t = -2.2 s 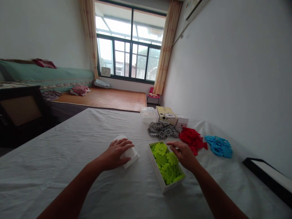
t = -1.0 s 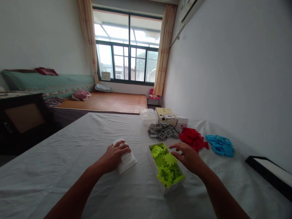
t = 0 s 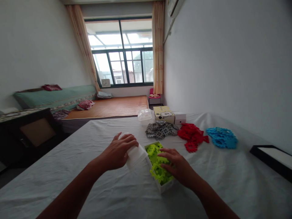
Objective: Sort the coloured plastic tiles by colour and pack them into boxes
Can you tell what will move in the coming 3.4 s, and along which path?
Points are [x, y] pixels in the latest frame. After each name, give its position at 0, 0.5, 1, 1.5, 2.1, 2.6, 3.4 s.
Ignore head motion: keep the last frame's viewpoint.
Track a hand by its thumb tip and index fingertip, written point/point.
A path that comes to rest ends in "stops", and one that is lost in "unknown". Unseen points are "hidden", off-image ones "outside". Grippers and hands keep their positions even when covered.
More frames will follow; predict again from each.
white moulded plastic tray lid: [134, 152] [139, 149] [144, 151] [167, 162] [167, 165] [161, 159] [160, 155]
left hand: [122, 156]/[139, 148] [129, 151]/[143, 144] [134, 152]/[150, 146] [162, 161]/[174, 158] [165, 166]/[174, 161] [142, 147]/[153, 138] [145, 158]/[147, 145]
right hand: [161, 167]/[156, 159] [164, 165]/[157, 160] [175, 151]/[171, 149] [183, 146]/[179, 144] [179, 147]/[175, 146] [170, 157]/[168, 149] [169, 177]/[168, 146]

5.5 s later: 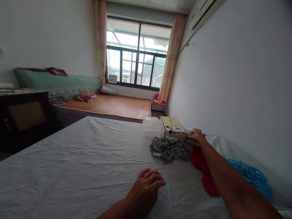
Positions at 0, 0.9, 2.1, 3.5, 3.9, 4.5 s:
white box lid with printed label: [192, 133] [176, 187] [172, 188] [167, 181] stops
white cardboard box base: [191, 139] [173, 211] outside [152, 213] [152, 213] [153, 218]
bunch of blue plastic tiles: [251, 176] [251, 176] [251, 176] [241, 171] [239, 171] [263, 162]
left hand: [154, 190]/[168, 187] [150, 200]/[155, 158] outside/[142, 180] outside/[144, 175] outside/[144, 174] outside/[145, 175]
right hand: [188, 136]/[193, 129] outside/[194, 185] outside/[187, 182] [240, 166]/[242, 164] [241, 169]/[240, 163] [259, 163]/[253, 151]

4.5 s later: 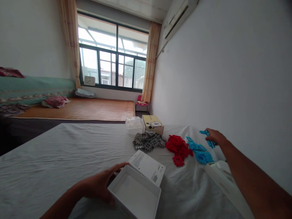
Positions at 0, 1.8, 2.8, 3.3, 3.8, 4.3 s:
white cardboard box base: [135, 193] [133, 190] [136, 192] [139, 197] [141, 198] [140, 199]
bunch of blue plastic tiles: [209, 138] [136, 192] [136, 192] [136, 192] hidden hidden
bunch of blue plastic tiles: [200, 152] hidden [202, 149] [161, 169] [144, 194] [137, 190]
left hand: [110, 211]/[128, 164] [112, 207]/[127, 164] [113, 206]/[128, 165] [112, 212]/[129, 166] stops

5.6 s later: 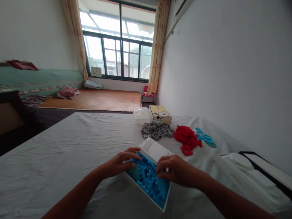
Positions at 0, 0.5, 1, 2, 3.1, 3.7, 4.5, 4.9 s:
white cardboard box base: [147, 181] [145, 171] [145, 171] [147, 172] [145, 186] [146, 184] [148, 170] [147, 165]
few blue plastic tiles: [206, 139] [206, 139] [206, 139] [212, 139] [161, 171] [158, 184] [154, 179] [154, 179]
pair of blue plastic tiles: hidden hidden hidden hidden [207, 148] [207, 148] [208, 141] [199, 130]
left hand: [135, 164]/[141, 158] [132, 155]/[138, 149] [132, 154]/[137, 149] [131, 155]/[137, 150] [135, 190]/[143, 173] [135, 176]/[145, 165] [133, 153]/[137, 152] [132, 153]/[135, 152]
right hand: [161, 169]/[159, 169] [199, 136]/[202, 133] [200, 139]/[202, 137] [206, 134]/[206, 133] [163, 178]/[153, 170] [161, 202]/[153, 175] [198, 135]/[199, 135] [199, 129]/[201, 129]

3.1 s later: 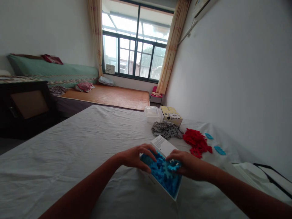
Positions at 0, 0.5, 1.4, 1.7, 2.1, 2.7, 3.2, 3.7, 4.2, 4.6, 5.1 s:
white box lid with printed label: [163, 146] [163, 146] [163, 146] [163, 146] [163, 146] [163, 146] [163, 146] [165, 149] [173, 149] [181, 148] [162, 164]
white cardboard box base: [161, 173] [162, 172] [162, 162] [162, 157] [162, 157] [160, 172] [161, 174] [164, 177] [160, 176] [160, 176] [154, 186]
few blue plastic tiles: [172, 165] [169, 176] [165, 171] [165, 171] [165, 171] [165, 171] hidden hidden hidden hidden hidden
pair of blue plastic tiles: [219, 150] [219, 150] [219, 147] [209, 135] [201, 138] [168, 151] [161, 169] hidden hidden hidden hidden
left hand: [151, 175]/[158, 163] [150, 165]/[159, 157] [147, 146]/[150, 146] [145, 146]/[147, 146] [145, 145]/[148, 145] [149, 149]/[153, 147] [152, 172]/[157, 167] [160, 182]/[164, 177] [174, 194]/[183, 184] [158, 159]/[164, 154] [145, 137]/[151, 143]
right hand: [175, 171]/[166, 163] [174, 190]/[166, 167] [208, 140]/[209, 139] [209, 134]/[211, 135] unknown

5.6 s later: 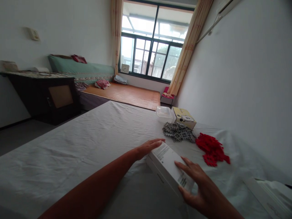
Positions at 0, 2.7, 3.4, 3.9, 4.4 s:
white box lid with printed label: [171, 167] [269, 161] stops
white cardboard box base: [167, 182] [262, 167] stops
clear plastic container lid: [165, 111] [165, 111] [163, 111] [161, 108] [123, 133]
left hand: [163, 142]/[167, 141] [159, 140]/[161, 141] [156, 140]/[158, 143] [146, 127]/[149, 128] [144, 131]/[148, 129]
right hand: [181, 189]/[175, 163] [258, 142]/[259, 139] [163, 117]/[162, 115] [165, 108]/[166, 106] [150, 127]/[150, 135]

